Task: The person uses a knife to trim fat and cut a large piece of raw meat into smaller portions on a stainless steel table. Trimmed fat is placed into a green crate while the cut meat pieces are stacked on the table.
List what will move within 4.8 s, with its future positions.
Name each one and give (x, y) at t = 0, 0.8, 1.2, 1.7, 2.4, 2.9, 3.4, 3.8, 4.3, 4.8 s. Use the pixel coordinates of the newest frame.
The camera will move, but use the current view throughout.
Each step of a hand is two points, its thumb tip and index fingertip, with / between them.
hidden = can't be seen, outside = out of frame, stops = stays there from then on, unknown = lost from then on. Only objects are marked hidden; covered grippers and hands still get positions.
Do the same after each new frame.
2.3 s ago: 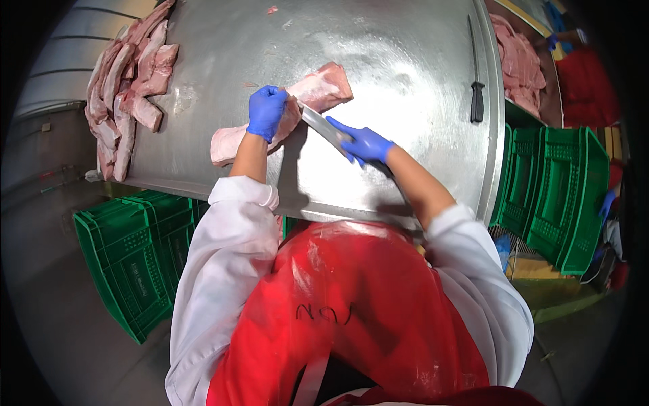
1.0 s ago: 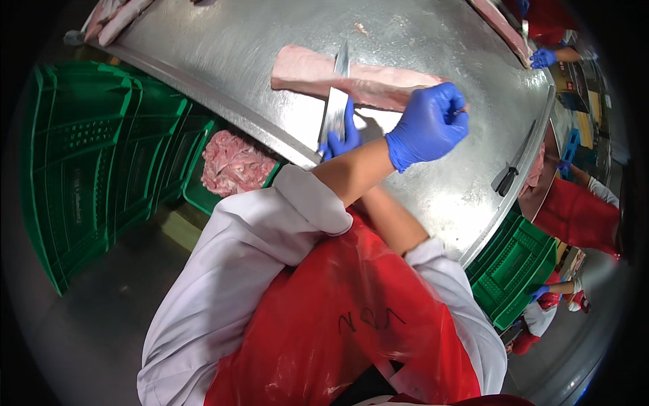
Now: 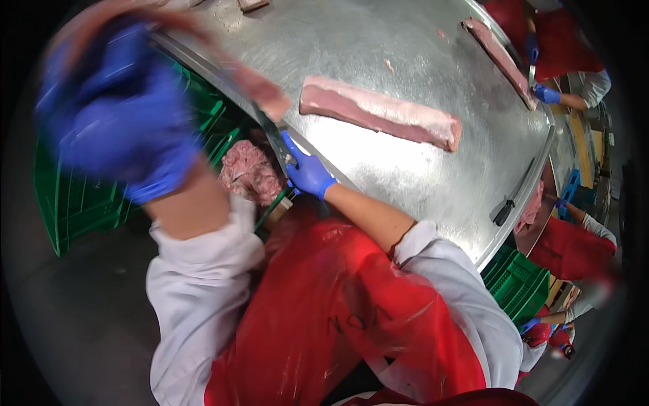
large black-handled knife: (278, 145) (351, 137) (337, 99) (319, 101) (456, 148) (443, 157) (424, 166) (418, 220) (437, 142) (414, 146)
wide strip of trimmed fat: (188, 30) (245, 177) hidden hidden hidden hidden hidden hidden hidden hidden
left hand: (50, 80)/(90, 27) (208, 180)/(204, 178) (229, 136)/(220, 128) (298, 101)/(295, 100) (230, 148)/(220, 126) (385, 114)/(396, 96) (392, 116)/(402, 107) (412, 127)/(416, 111) (430, 118)/(424, 114) (442, 110)/(435, 108)
right hand: (290, 163)/(286, 131) (365, 151)/(353, 124) (337, 119)/(346, 86) (326, 115)/(323, 87) (450, 158)/(469, 143) (437, 165)/(455, 153) (417, 168)/(438, 158) (413, 231)/(434, 215) (435, 144)/(452, 138) (412, 148)/(432, 133)

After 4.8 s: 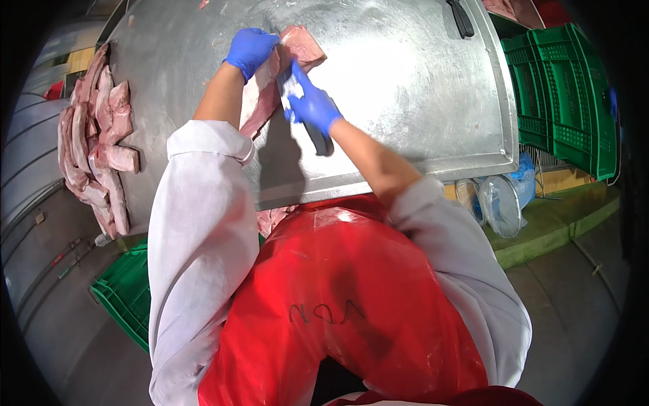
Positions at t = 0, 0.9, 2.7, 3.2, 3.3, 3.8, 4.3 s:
large black-handled knife: (294, 96) (281, 123) (231, 162) (203, 159) (215, 180) (258, 172) (422, 108)
long thin strip of trimmed fat: (278, 49) (246, 62) (109, 163) (82, 200) (73, 213) hidden hidden
left hand: (275, 41)/(272, 46) (242, 31)/(243, 39) (59, 153)/(62, 150) (27, 206)/(34, 187) (22, 221)/(27, 199) unknown
right hand: (293, 103)/(294, 65) (288, 132)/(284, 100) (232, 171)/(221, 143) (211, 172)/(202, 145) (223, 187)/(210, 160) (268, 192)/(236, 168) (428, 133)/(430, 102)

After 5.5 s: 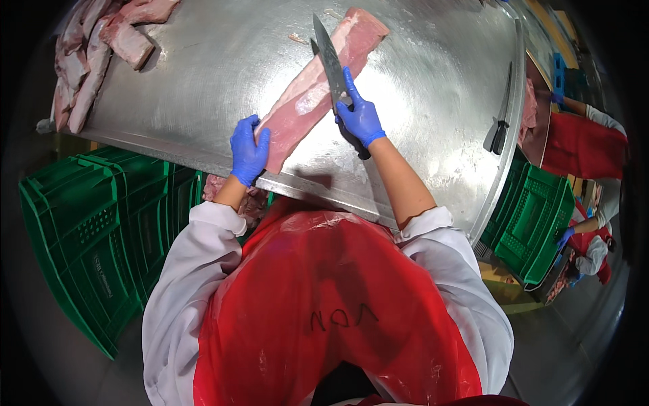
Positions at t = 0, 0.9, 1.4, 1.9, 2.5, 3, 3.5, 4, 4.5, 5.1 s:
large black-handled knife: (338, 86) (335, 167) (365, 111) (326, 131) (317, 95) (343, 150) (369, 32) (373, 31) (431, 114) (429, 117)
long raw pork loin: (312, 93) (319, 91) (323, 86) (321, 90) (320, 92) (315, 96) (311, 91) (318, 87) (351, 99) (356, 106)
small scrap of fat: hidden hidden hidden (305, 93) (297, 87) (251, 79) hidden hidden hidden hidden
left hand: (266, 130)/(256, 119) (248, 116)/(247, 114) (313, 89)/(302, 90) (303, 90)/(296, 95) (294, 86)/(291, 90) (248, 84)/(250, 88) (203, 199)/(199, 197) (310, 128)/(307, 94) (380, 56)/(359, 48) (389, 78)/(380, 76)
right hand: (340, 105)/(348, 71) (337, 191)/(346, 154) (362, 131)/(379, 99) (329, 153)/(336, 117) (319, 108)/(326, 75) (350, 170)/(352, 132) (368, 33)/(374, 6) (373, 41)/(379, 15) (422, 116)/(448, 107) (421, 122)/(440, 107)

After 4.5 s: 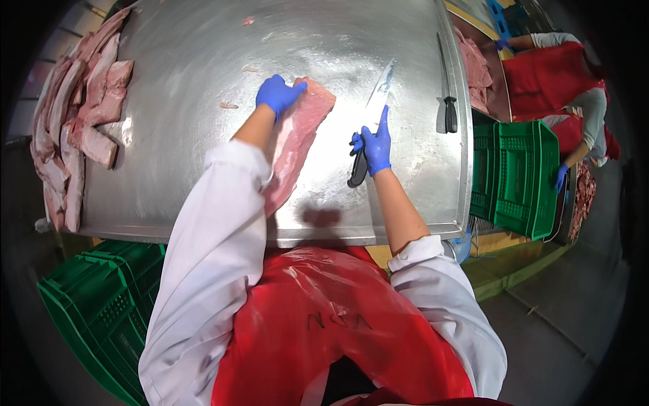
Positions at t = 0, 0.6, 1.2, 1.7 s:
large black-handled knife: (371, 124) (371, 127) (351, 148) (354, 161)
left hand: (303, 91)/(285, 89) (322, 106)/(314, 107) (319, 106)/(311, 106) (312, 98)/(306, 100)
right hand: (363, 129)/(386, 109) (364, 136)/(380, 112) (353, 155)/(351, 126) (357, 167)/(348, 135)

